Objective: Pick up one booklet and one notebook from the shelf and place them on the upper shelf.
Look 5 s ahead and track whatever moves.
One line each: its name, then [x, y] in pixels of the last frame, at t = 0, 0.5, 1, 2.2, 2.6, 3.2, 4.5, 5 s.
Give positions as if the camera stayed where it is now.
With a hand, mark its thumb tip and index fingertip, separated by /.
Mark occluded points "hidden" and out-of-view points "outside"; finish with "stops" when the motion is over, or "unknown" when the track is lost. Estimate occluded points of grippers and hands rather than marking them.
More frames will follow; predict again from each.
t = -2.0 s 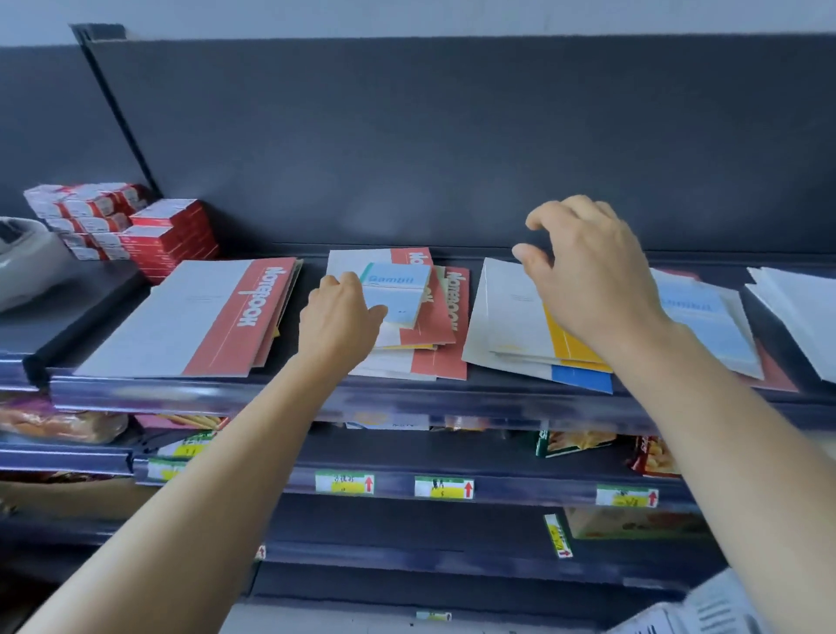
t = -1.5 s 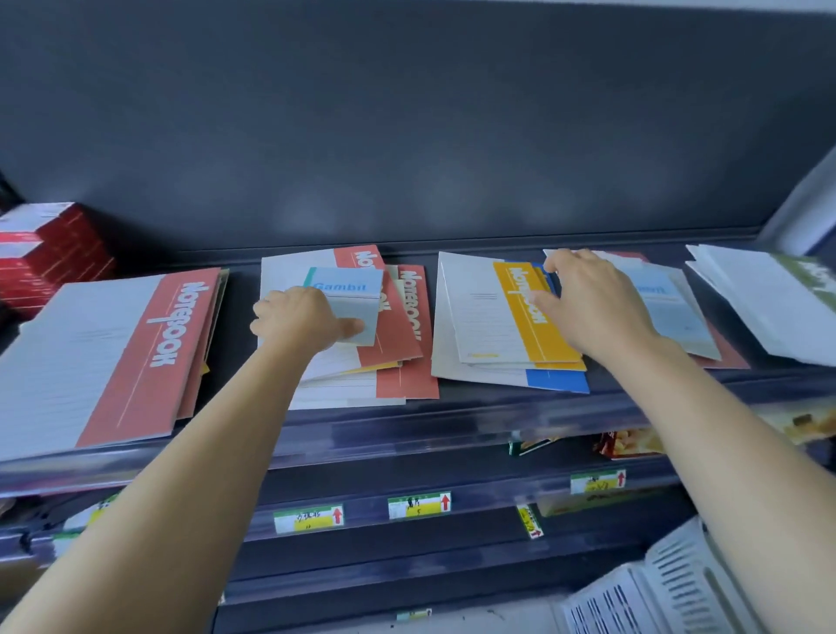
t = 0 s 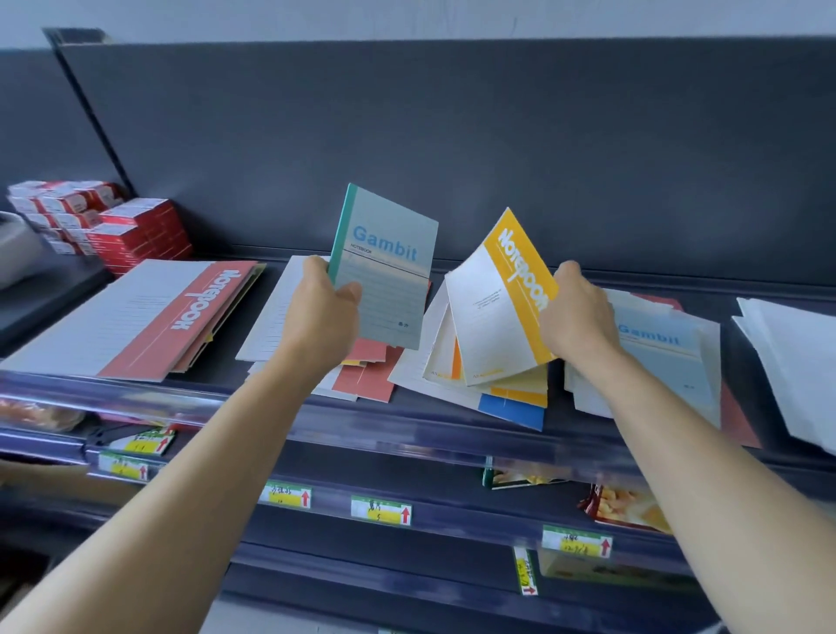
light blue Gambit booklet: [381, 267] [372, 256] [423, 242] hidden hidden hidden hidden hidden
white notebook with yellow band: [503, 301] [508, 248] [582, 255] hidden hidden hidden hidden hidden
left hand: [346, 276]/[341, 277] [335, 272]/[331, 264] [375, 247]/[373, 254] unknown
right hand: [565, 300]/[559, 288] [575, 276]/[562, 252] [677, 325]/[667, 283] unknown

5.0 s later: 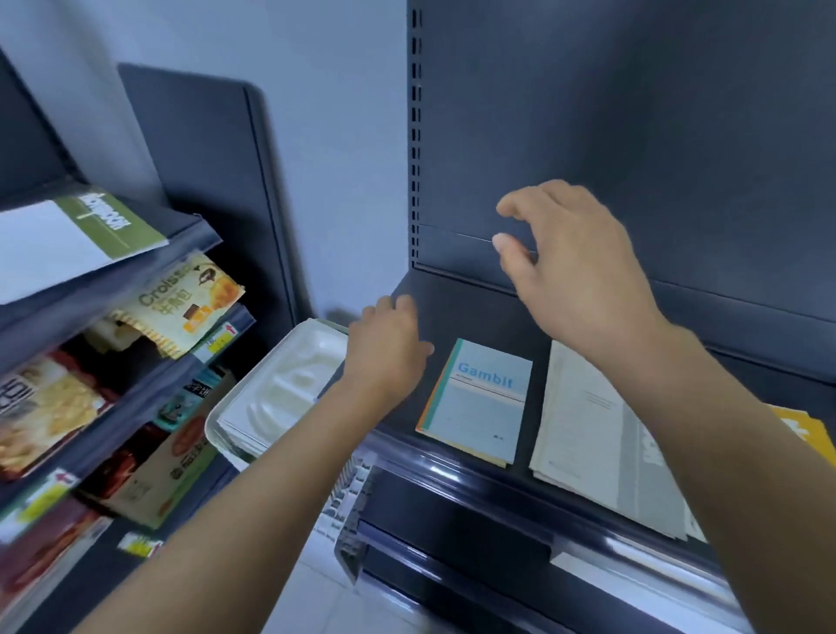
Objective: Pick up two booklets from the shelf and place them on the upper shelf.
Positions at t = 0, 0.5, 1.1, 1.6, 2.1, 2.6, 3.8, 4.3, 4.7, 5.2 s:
yellow Gambit booklet: outside outside outside outside outside outside outside [298, 323] [378, 343] [423, 368]
light blue Gambit booklet: hidden outside outside outside outside outside [103, 286] [495, 340] [493, 371] [485, 401]
left hand: [430, 338]/[407, 316] outside outside outside outside outside outside [301, 311]/[295, 298] [355, 339]/[348, 324] [398, 357]/[392, 348]
right hand: [503, 225]/[500, 199] [95, 194]/[89, 167] outside outside outside outside [144, 290]/[141, 235] [556, 373]/[563, 321] [526, 377]/[530, 356] [535, 369]/[544, 372]

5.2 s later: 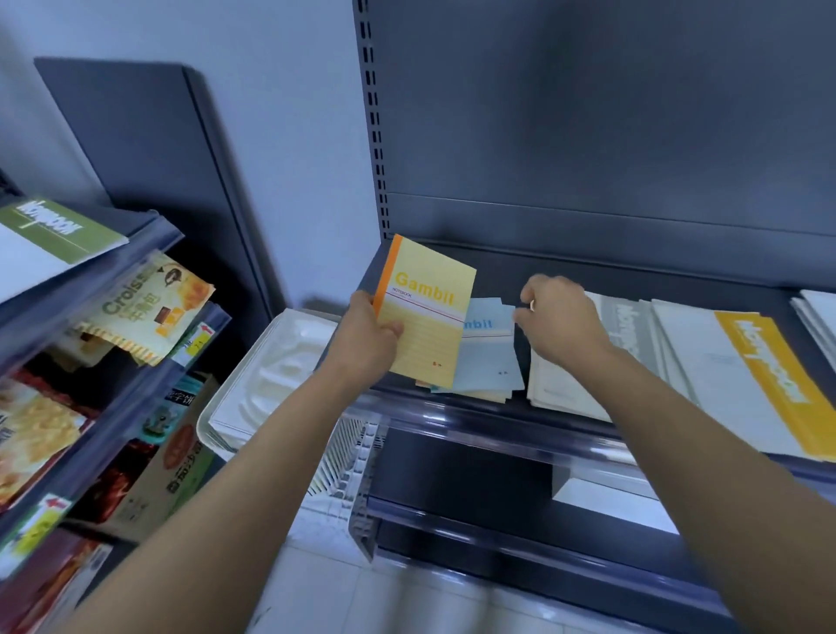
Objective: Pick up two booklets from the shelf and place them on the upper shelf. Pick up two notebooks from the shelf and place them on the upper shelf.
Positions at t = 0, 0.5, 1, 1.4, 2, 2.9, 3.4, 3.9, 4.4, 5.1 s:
yellow Gambit booklet: [422, 311] [475, 351] [472, 362] stops
white notebook with green band: [42, 244] [42, 244] [42, 244] [42, 244] [42, 244] [42, 244] [29, 253] [28, 251] [23, 250] [38, 258]
left hand: [393, 313]/[386, 306] [453, 349]/[416, 321] [47, 246]/[19, 219] outside outside outside outside outside outside outside
right hand: [523, 307]/[532, 309] [536, 233]/[541, 219] [108, 160]/[110, 109] outside outside [4, 270]/[69, 217] [63, 229]/[72, 209] [57, 228]/[80, 216] [89, 256]/[94, 236] [74, 263]/[102, 252]

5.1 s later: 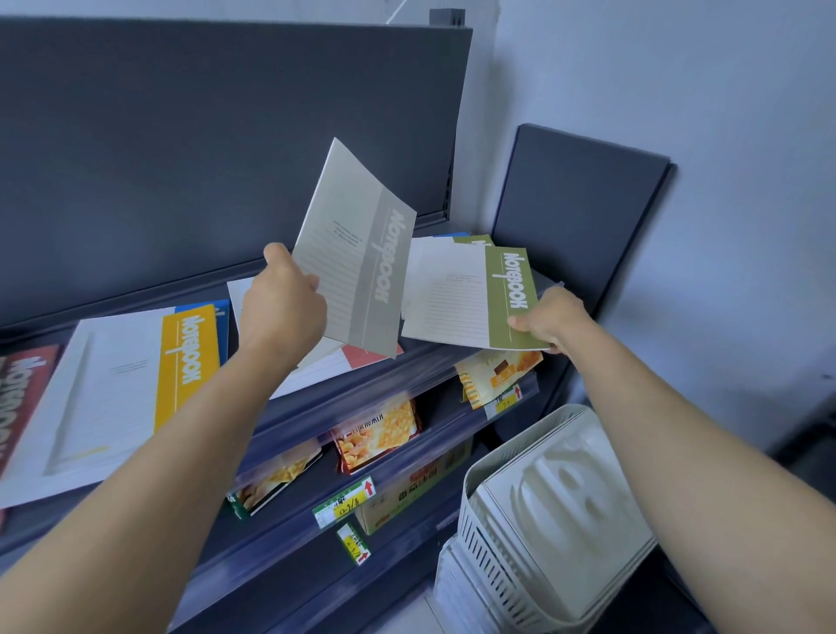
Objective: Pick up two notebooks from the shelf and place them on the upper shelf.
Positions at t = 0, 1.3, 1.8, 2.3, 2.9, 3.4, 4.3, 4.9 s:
white notebook with gray band: [353, 251] outside hidden hidden hidden hidden outside outside
white notebook with green band: [470, 295] outside hidden hidden hidden hidden hidden hidden
left hand: [304, 274]/[293, 270] [775, 517]/[757, 519] unknown
right hand: [504, 320]/[523, 316] outside unknown

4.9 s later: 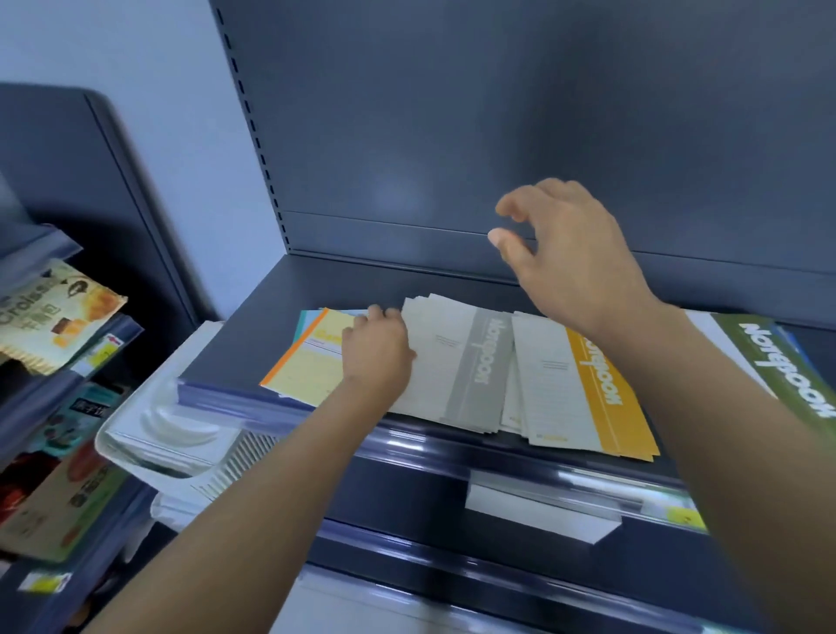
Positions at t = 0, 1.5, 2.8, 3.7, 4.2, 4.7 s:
right hand: [495, 220]/[498, 198] outside outside outside outside outside

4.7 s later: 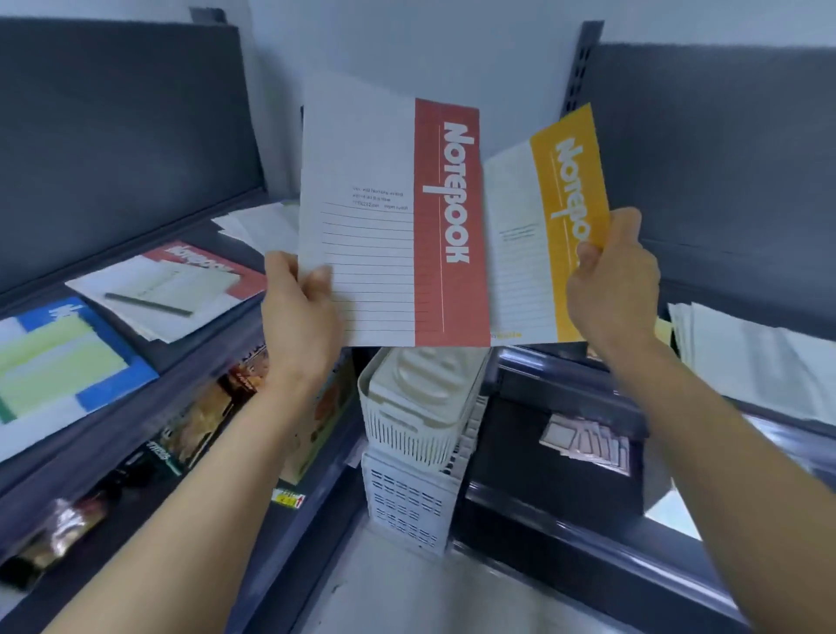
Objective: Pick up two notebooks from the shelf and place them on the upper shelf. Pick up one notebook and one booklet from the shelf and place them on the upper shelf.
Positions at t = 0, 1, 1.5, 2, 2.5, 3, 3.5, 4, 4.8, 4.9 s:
white notebook with red band: [395, 218] [768, 231] outside outside outside outside outside hidden hidden hidden
white notebook with yellow band: [542, 235] [825, 282] outside outside [797, 408] [797, 408] [797, 408] [797, 408] hidden hidden
left hand: [314, 260]/[309, 269] [641, 260]/[632, 265] [721, 264]/[711, 270] [778, 309]/[768, 316] outside outside outside outside outside outside
right hand: [597, 249]/[599, 230] outside outside outside outside outside outside outside [406, 392]/[350, 355] [304, 356]/[252, 322]

